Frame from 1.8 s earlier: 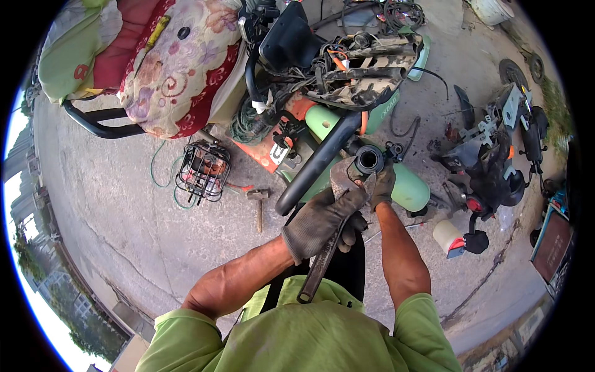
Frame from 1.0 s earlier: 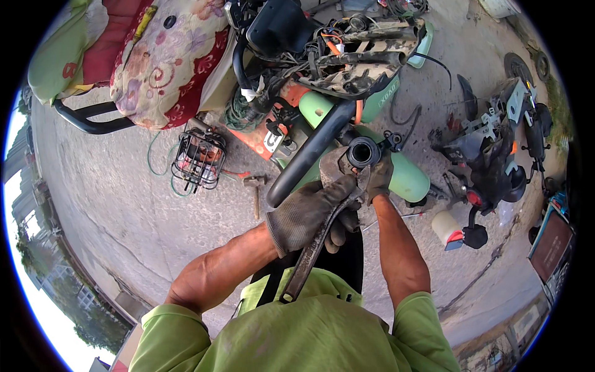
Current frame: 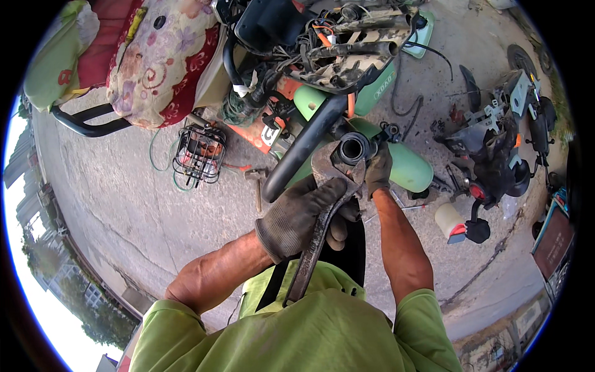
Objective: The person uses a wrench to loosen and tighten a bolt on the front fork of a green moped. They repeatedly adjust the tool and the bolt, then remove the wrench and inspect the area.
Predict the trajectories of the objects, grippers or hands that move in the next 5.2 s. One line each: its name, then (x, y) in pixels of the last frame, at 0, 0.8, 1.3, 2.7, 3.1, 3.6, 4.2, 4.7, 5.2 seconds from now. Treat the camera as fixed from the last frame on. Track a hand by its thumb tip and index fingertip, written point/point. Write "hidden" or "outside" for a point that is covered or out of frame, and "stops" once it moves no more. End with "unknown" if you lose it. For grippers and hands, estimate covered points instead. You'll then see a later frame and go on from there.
large adjustable wrench: (322, 221) (268, 143) (319, 228) (278, 192) (312, 219) (288, 143) (302, 216) (304, 202) (285, 155)
left hand: (339, 179)/(347, 198) (301, 142)/(296, 141) (337, 180)/(348, 198) (316, 174)/(310, 181) (332, 172)/(342, 191) (319, 151)/(314, 148) (329, 175)/(334, 190) (334, 164)/(335, 181) (320, 157)/(313, 157)

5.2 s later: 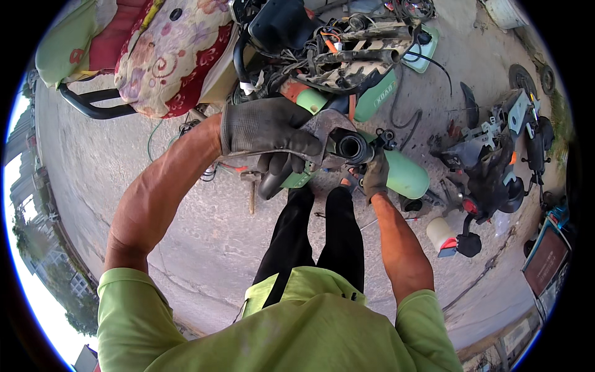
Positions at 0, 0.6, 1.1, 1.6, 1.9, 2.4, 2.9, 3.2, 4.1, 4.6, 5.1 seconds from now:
large adjustable wrench: (284, 151) (291, 188) (290, 146) (303, 209) (289, 173) (274, 173) (288, 188) (282, 155) (287, 171) (276, 165) (279, 187)
left hand: (317, 154)/(309, 155) (327, 160)/(322, 175) (323, 151)/(312, 150) (331, 166)/(336, 180) (325, 161)/(318, 169) (316, 157)/(310, 162) (326, 161)/(320, 172) (320, 155)/(314, 155) (326, 158)/(319, 165) (309, 153)/(304, 155) (287, 142)/(299, 149)

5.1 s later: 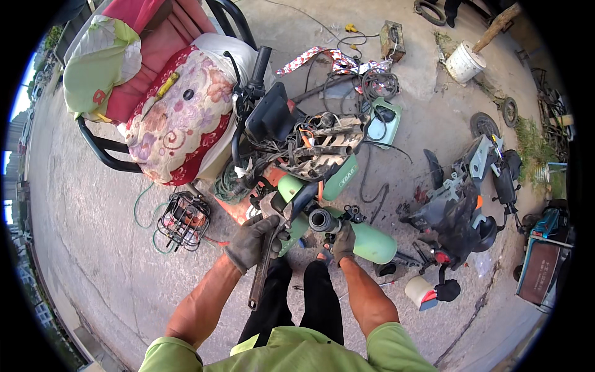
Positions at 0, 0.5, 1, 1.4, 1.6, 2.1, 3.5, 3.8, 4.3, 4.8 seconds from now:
large adjustable wrench: (266, 251) (273, 254) (270, 255) (301, 277) (307, 275) (288, 272) (287, 266) (288, 263) (274, 233) (270, 260)
left hand: (274, 216)/(283, 222) (285, 219)/(293, 227) (288, 222)/(295, 232) (315, 242)/(321, 255) (314, 239)/(324, 249) (309, 235)/(313, 251) (305, 233)/(310, 247) (307, 233)/(312, 246) (304, 228)/(297, 234) (299, 237)/(297, 245)
right hand: (346, 222)/(340, 221) (347, 222)/(339, 220) (349, 221)/(340, 219) (348, 220)/(339, 219) (343, 223)/(339, 220) (337, 228)/(338, 220) (341, 225)/(336, 222) (341, 229)/(338, 225) (333, 232)/(338, 226) (343, 227)/(339, 224)

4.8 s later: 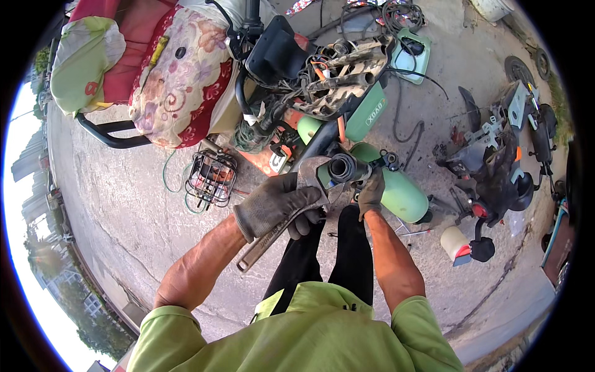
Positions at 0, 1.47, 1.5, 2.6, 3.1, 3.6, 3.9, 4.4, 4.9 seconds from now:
large adjustable wrench: (286, 219) (309, 230) (308, 231) (318, 230) (315, 227) (287, 174) (279, 178) (330, 229) (297, 213)
left hand: (319, 191)/(318, 199) (326, 189)/(334, 202) (327, 190)/(335, 202) (329, 187)/(339, 199) (327, 188)/(336, 200) (318, 174)/(315, 173) (311, 173)/(306, 171) (337, 189)/(346, 198) (325, 180)/(324, 193)

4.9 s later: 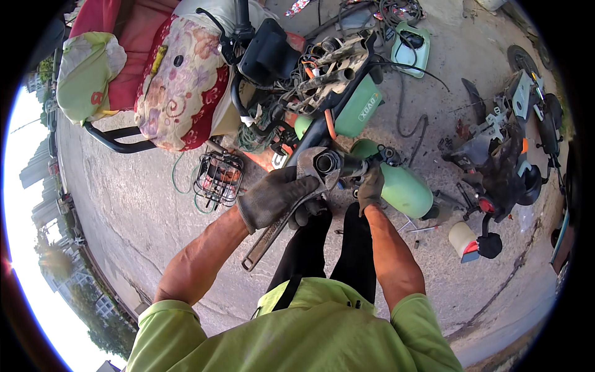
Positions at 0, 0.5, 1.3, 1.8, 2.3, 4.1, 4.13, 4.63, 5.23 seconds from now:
large adjustable wrench: (288, 210) (278, 183) (282, 204) (284, 161) (288, 216) (285, 211) (287, 213) (283, 203) (291, 161)
green moped with front fork: (351, 166) (349, 169) (351, 166) (358, 163) (356, 163) (354, 165) (354, 165) (353, 167) (365, 164)
left hand: (314, 177)/(315, 191) (306, 176)/(304, 176) (312, 177)/(310, 189) (308, 166)/(304, 163) (314, 180)/(317, 191) (309, 180)/(311, 191) (311, 181)/(314, 193) (309, 181)/(310, 190) (306, 167)/(302, 162)

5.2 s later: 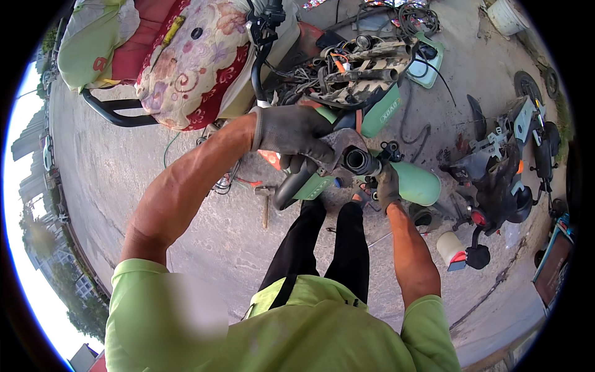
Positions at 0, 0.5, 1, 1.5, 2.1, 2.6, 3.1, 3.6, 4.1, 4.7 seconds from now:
large adjustable wrench: (311, 153) (312, 225) (319, 215) (299, 196) (285, 183) (336, 221) (347, 220) (326, 214) (294, 179) (304, 214)
green moped with front fork: (368, 165) (359, 164) (356, 168) (357, 174) (368, 162) (361, 161) (359, 167) (358, 173) (362, 166) (368, 154)
left hand: (329, 161)/(321, 156) (333, 184)/(340, 195) (334, 178)/(338, 193) (333, 176)/(329, 186) (324, 168)/(315, 175) (343, 179)/(353, 198) (345, 183)/(363, 199) (340, 181)/(344, 198) (329, 170)/(318, 179) (332, 179)/(330, 192)

